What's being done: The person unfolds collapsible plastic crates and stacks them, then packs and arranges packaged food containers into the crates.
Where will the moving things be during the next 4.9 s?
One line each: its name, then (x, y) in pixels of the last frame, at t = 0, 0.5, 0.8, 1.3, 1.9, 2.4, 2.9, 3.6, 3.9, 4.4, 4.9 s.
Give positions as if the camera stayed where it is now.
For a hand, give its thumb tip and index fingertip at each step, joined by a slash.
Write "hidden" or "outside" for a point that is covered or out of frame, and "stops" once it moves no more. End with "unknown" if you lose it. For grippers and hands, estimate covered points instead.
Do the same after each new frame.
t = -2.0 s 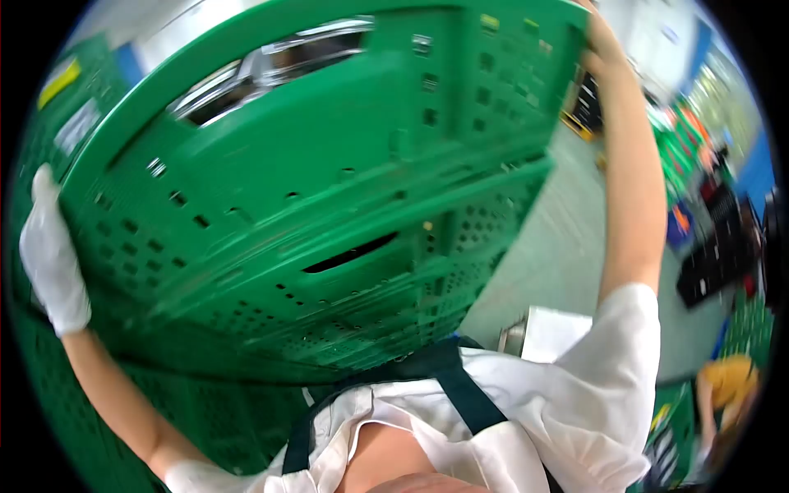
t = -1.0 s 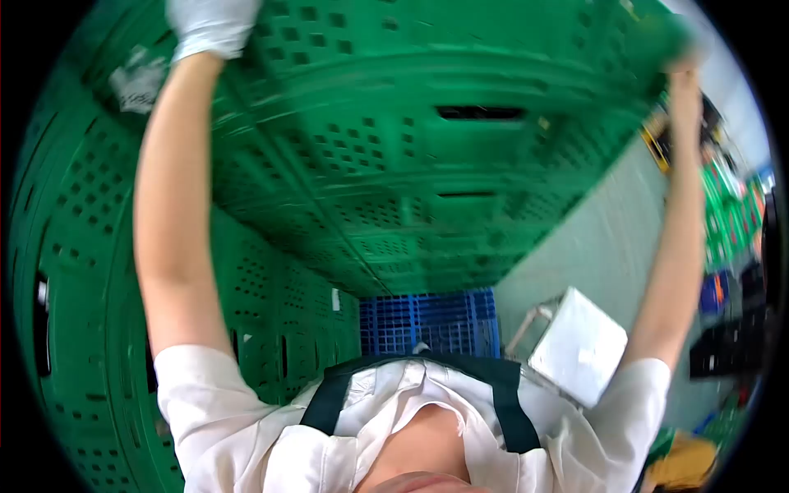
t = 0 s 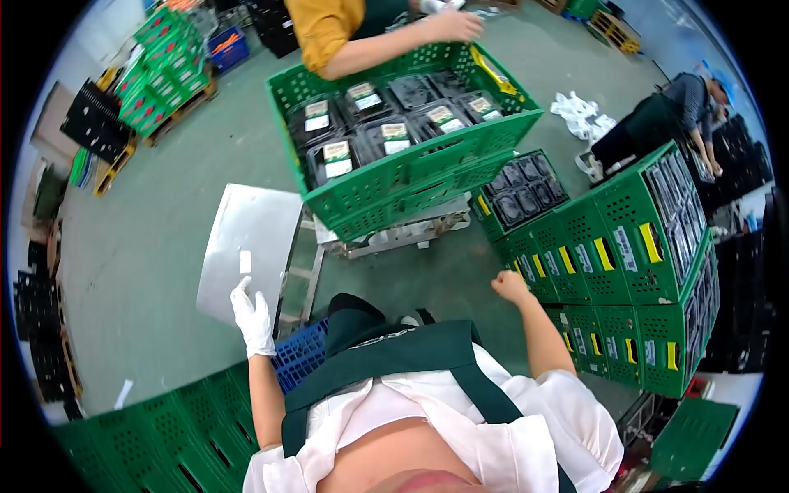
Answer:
clear labeled food container: (483, 108) (483, 108) (483, 108) (488, 126) (457, 89) (476, 47) (514, 38) (581, 54) (570, 49) (462, 76) (446, 116)
clear labeled food container: hidden hidden hidden hidden (416, 83) (416, 83) (424, 85) (470, 71) (484, 113) (485, 107) (486, 100)
left hand: (255, 296)/(246, 281) (300, 154)/(307, 140) (392, 128)/(396, 122) (438, 110)/(424, 107) (374, 111)/(370, 104) (359, 87)/(348, 77) (429, 70)/(414, 70) (461, 56)/(443, 65) (466, 100)/(450, 102) (411, 100)/(396, 77) (448, 122)/(438, 119)
right hand: (491, 283)/(496, 286) (530, 203)/(533, 210) (486, 99)/(487, 95) (449, 108)/(443, 101) (476, 91)/(484, 76) (502, 43)/(517, 38) (550, 34)/(562, 38) (615, 63)/(621, 73) (602, 54)/(610, 65) (461, 52)/(474, 46) (462, 97)/(454, 83)

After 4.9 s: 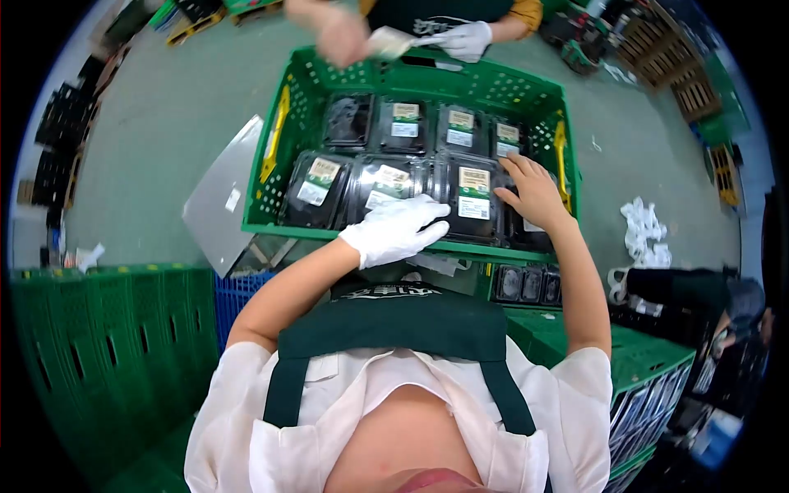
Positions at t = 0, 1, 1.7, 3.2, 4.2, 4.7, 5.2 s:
green plastic crate with yellow latches: (413, 160) (413, 155) (414, 159) (402, 159) (405, 162) (394, 153) (404, 143)
clear labeled food container: (530, 216) (530, 216) (530, 216) (530, 216) (530, 216) (530, 216) (466, 118)
clear labeled food container: (388, 191) (405, 117) stops
clear labeled food container: (316, 187) (316, 187) (316, 187) (316, 187) (316, 187) (316, 187) (331, 151)
left hand: (443, 229)/(443, 209) (275, 149)/(280, 144) (273, 151)/(276, 147) (275, 150)/(276, 147) (266, 206)/(265, 205) (275, 217)/(270, 214) (407, 178)/(384, 156)
right hand: (502, 189)/(507, 163) (568, 193)/(573, 191) (421, 205)/(419, 195) (578, 175)/(588, 170) (514, 127)/(519, 132) (498, 124)/(500, 123) (474, 138)/(487, 121)

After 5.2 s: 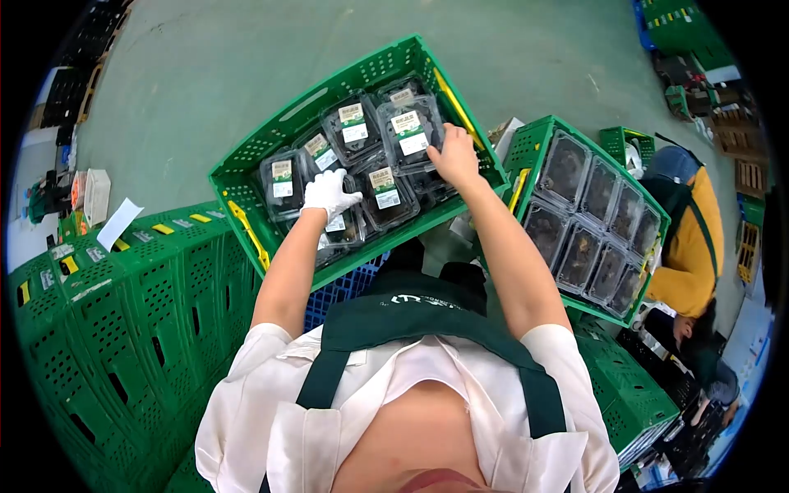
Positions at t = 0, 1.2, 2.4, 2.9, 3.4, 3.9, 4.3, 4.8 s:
clear labeled food container: (386, 195) (389, 180) (394, 180) (380, 174) stops
clear labeled food container: (411, 133) (431, 143) stops
clear labeled food container: (284, 182) (268, 191) stops
clear labeled food containers: hidden hidden hidden (605, 231) (605, 231) (607, 216) (595, 218) (652, 216)
left hand: (360, 198)/(341, 173) (326, 185)/(308, 163) (366, 140)/(360, 114) (355, 193)/(353, 163) (408, 149)/(405, 110) (643, 220)/(642, 183) (645, 210)/(621, 177) (690, 264)/(686, 237)
right hand: (429, 150)/(446, 125) (393, 207)/(389, 182) (400, 196)/(407, 197) (400, 259)/(401, 245) (667, 362)/(673, 349) outside/(648, 485) (630, 465)/(671, 462) (678, 344)/(703, 323)

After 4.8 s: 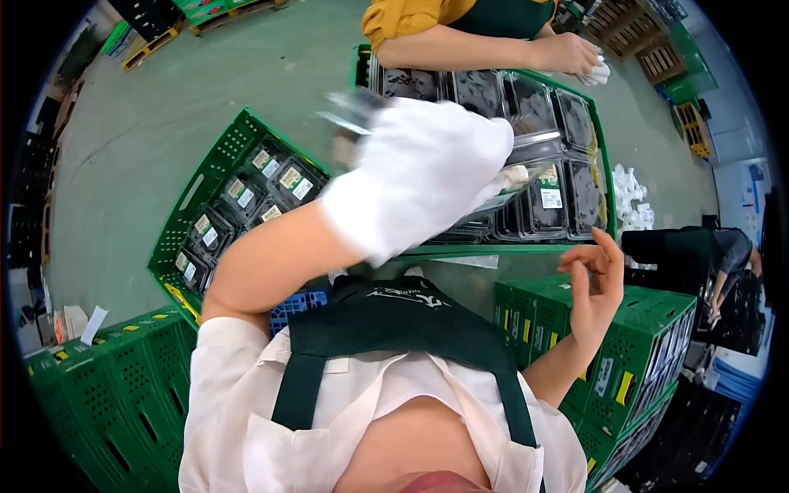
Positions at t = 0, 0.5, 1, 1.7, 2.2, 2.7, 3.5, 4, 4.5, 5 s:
clear labeled food containers: (444, 154) (198, 182) (247, 176) (247, 176) (247, 176) (247, 176) (247, 176) hidden hidden hidden
clear labeled food containers: (555, 200) (555, 200) (555, 200) (515, 187) (581, 165) (626, 297) (681, 188) (220, 221) (250, 240) (248, 232)
clear labeled food containers: (552, 113) (552, 113) (552, 113) (552, 113) (552, 113) (539, 117) (389, 156) (177, 303) (216, 287) (200, 295)
left hand: (489, 168)/(462, 146) (184, 157)/(173, 173) (229, 170)/(216, 155) (295, 151)/(289, 131) (475, 162)/(492, 151) (551, 107)/(527, 91) (398, 61)/(302, 35) (163, 279)/(158, 288) (194, 274)/(189, 268) (318, 90)/(321, 76)
right hand: (572, 265)/(592, 229) (544, 233)/(544, 209) (557, 195)/(565, 178) (516, 162)/(520, 147) (613, 184)/(639, 178) (653, 304)/(662, 313) (736, 243)/(746, 228) (171, 230)/(174, 206) (208, 225)/(207, 221) (388, 250)/(389, 241)

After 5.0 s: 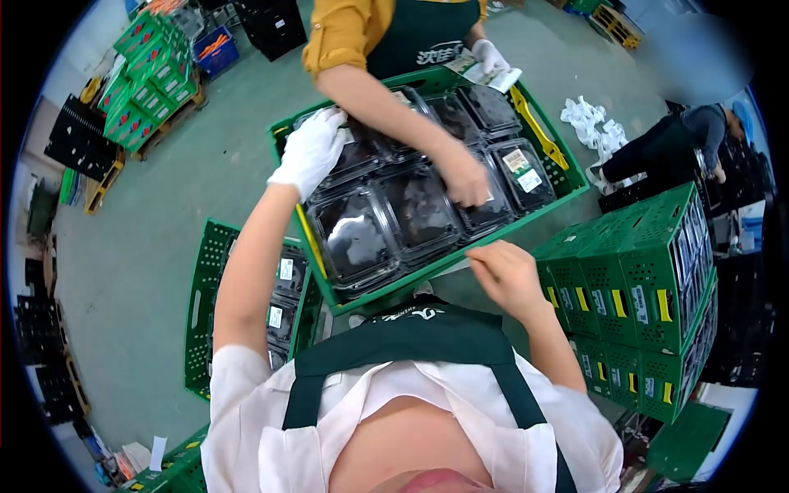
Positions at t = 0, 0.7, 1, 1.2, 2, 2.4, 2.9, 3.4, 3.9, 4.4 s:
clear labeled food containers: (376, 133) (394, 130) (404, 131) (402, 139) (189, 375) (212, 348) (213, 307) (213, 307) (213, 307) hidden
clear labeled food containers: (487, 191) (487, 191) (481, 191) (476, 187) (172, 312) (211, 301) (219, 266) (219, 266) (219, 266) hidden
clear labeled food containers: hidden hidden hidden hidden hidden hidden (254, 251) (381, 228) (377, 234) (118, 328)
left hand: (339, 133)/(335, 118) (392, 114)/(366, 99) (398, 109)/(362, 106) (411, 134)/(372, 124) (169, 371)/(169, 389) (197, 350)/(187, 347) (194, 325)/(181, 318) (380, 201)/(362, 199) (387, 197)/(359, 199) (157, 316)/(148, 328)
right hand: (471, 265)/(471, 257) (492, 166)/(493, 149) (468, 166)/(468, 144) (469, 168)/(465, 144) (163, 305)/(148, 281) (203, 294)/(193, 289) (258, 187)/(249, 160) (488, 213)/(487, 197) (464, 194)/(460, 177) (297, 153)/(300, 133)

